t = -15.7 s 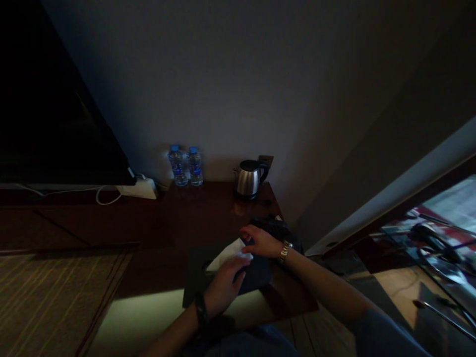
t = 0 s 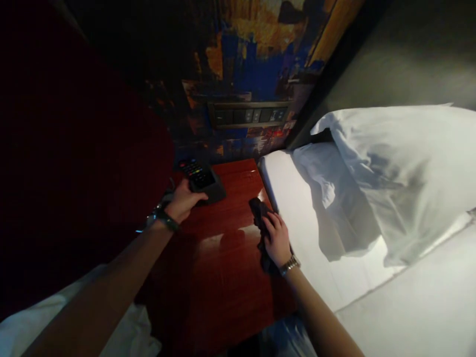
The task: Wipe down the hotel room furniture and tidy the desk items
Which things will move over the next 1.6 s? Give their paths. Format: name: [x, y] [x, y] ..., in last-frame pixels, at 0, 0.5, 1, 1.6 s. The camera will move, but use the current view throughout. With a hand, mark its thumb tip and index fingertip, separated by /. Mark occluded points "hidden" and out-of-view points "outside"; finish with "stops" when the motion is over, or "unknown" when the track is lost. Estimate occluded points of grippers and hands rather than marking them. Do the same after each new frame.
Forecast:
dark cleaning cloth: [265, 230] [205, 252] [173, 240] [176, 237]
dark holder with remote control: [204, 182] [221, 181] hidden hidden
left hand: [211, 194]/[203, 180] [105, 299]/[82, 280] [94, 312]/[74, 296] [92, 312]/[78, 296]
right hand: [271, 232]/[266, 216] [208, 235]/[198, 223] [173, 234]/[162, 222] [195, 240]/[176, 238]

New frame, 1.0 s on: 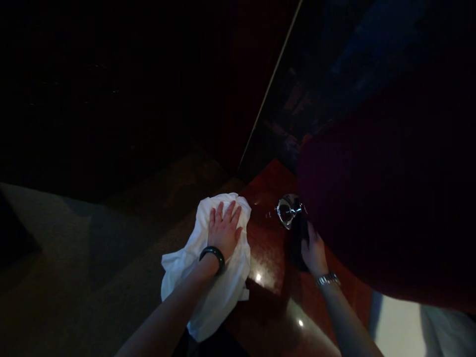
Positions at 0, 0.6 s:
right hand: [304, 236]/[303, 220] [304, 253]/[291, 234]

